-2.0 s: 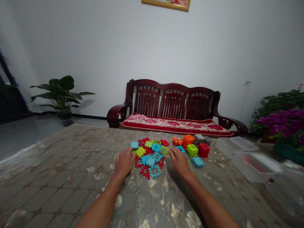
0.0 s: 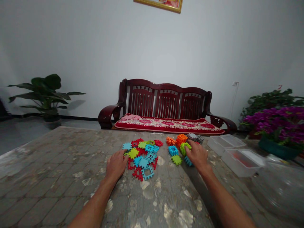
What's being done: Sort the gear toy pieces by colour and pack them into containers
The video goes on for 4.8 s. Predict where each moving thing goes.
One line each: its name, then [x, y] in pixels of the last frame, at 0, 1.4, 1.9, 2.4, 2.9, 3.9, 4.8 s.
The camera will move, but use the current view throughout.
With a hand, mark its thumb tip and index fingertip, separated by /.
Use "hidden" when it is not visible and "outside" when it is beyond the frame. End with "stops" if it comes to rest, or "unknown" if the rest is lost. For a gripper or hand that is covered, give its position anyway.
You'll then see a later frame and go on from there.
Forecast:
solid green square piece: [133, 153] [136, 154] [157, 158] [161, 155] [188, 145] stops
green gear: [142, 144] [142, 144] [142, 144] [142, 144] [142, 144] [142, 144] [149, 148]
left hand: [126, 155]/[127, 151] [133, 155]/[134, 151] [156, 161]/[150, 159] [154, 156]/[150, 155] [119, 151]/[116, 146] [125, 156]/[126, 150] [125, 155]/[127, 150]
right hand: [186, 147]/[187, 143] [159, 171]/[154, 169] [160, 166]/[160, 155] [165, 160]/[165, 152] [189, 147]/[193, 143] [153, 152]/[150, 147] [150, 153]/[150, 143]

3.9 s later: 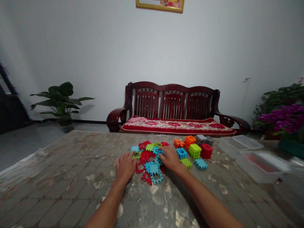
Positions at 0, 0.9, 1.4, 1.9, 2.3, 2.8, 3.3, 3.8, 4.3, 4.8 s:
green gear: [150, 147] [157, 151] [185, 159] [186, 160] stops
blue perforated square piece: hidden [162, 161] [162, 161] [162, 161] [164, 164] [169, 165] [170, 163] [170, 160] [181, 151] [181, 150]
right hand: [160, 154]/[157, 150] [157, 156]/[157, 146] [186, 162]/[188, 156] [177, 167]/[173, 157] [168, 169]/[163, 165] [175, 164]/[172, 159] [171, 167]/[171, 157] [172, 165]/[172, 155] [182, 155]/[185, 146] [182, 152]/[184, 145]

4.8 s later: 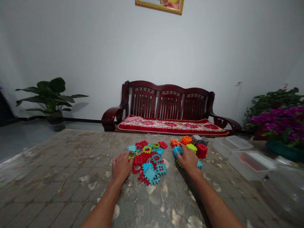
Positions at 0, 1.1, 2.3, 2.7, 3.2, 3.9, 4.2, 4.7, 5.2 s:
light blue lattice square piece: [161, 169] [162, 162] [165, 165] [189, 157] [196, 160] stops
right hand: [179, 152]/[180, 145] [166, 165]/[161, 164] [168, 171]/[166, 163] [187, 160]/[189, 153] [200, 166]/[201, 156] [194, 163]/[201, 156] [196, 164]/[201, 155] [196, 166]/[198, 155] [174, 166]/[167, 160]

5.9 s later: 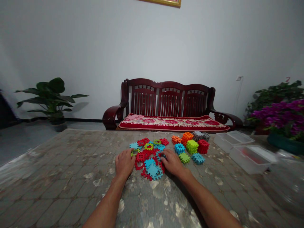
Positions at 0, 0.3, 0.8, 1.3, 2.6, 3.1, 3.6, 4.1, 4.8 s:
light blue round-hole square piece: [160, 155] [160, 155] [163, 159] [161, 161] [198, 155] [198, 156] [198, 156] [198, 156] hidden
solid light blue square piece: [152, 170] [152, 170] [152, 170] [152, 170] [152, 170] [154, 170] [164, 160] [166, 161] [182, 150]
right hand: [162, 159]/[159, 157] [160, 159]/[160, 159] [171, 153]/[167, 153] [164, 166]/[162, 155] [196, 159]/[197, 154] [151, 179]/[152, 167] [170, 157]/[165, 159] [168, 168]/[167, 157] [184, 154]/[187, 146]

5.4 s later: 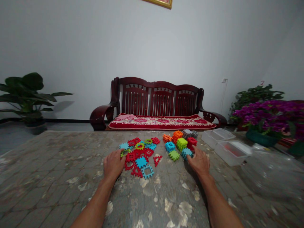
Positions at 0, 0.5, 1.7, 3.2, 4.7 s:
light blue square frame piece: [148, 171] [147, 171] [158, 160] [179, 152] [187, 151]
right hand: [189, 154]/[192, 146] [152, 171]/[151, 163] [161, 166]/[160, 156] [177, 154]/[175, 149] [145, 168]/[143, 154]

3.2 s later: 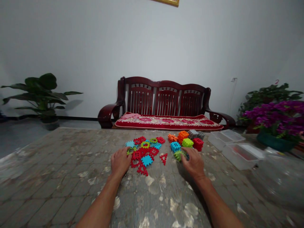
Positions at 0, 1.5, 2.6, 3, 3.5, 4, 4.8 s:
light blue square frame piece: [184, 152] [194, 152] stops
blue gear: [147, 160] [147, 162] [175, 145] stops
red square frame piece: hidden hidden [148, 161] [148, 161] [146, 161] [155, 152] [155, 153]
right hand: [182, 154]/[181, 149] [150, 167]/[149, 153] [175, 147]/[176, 142] [163, 159]/[160, 158] [151, 166]/[144, 164] [161, 153]/[158, 146] [157, 160]/[157, 153]

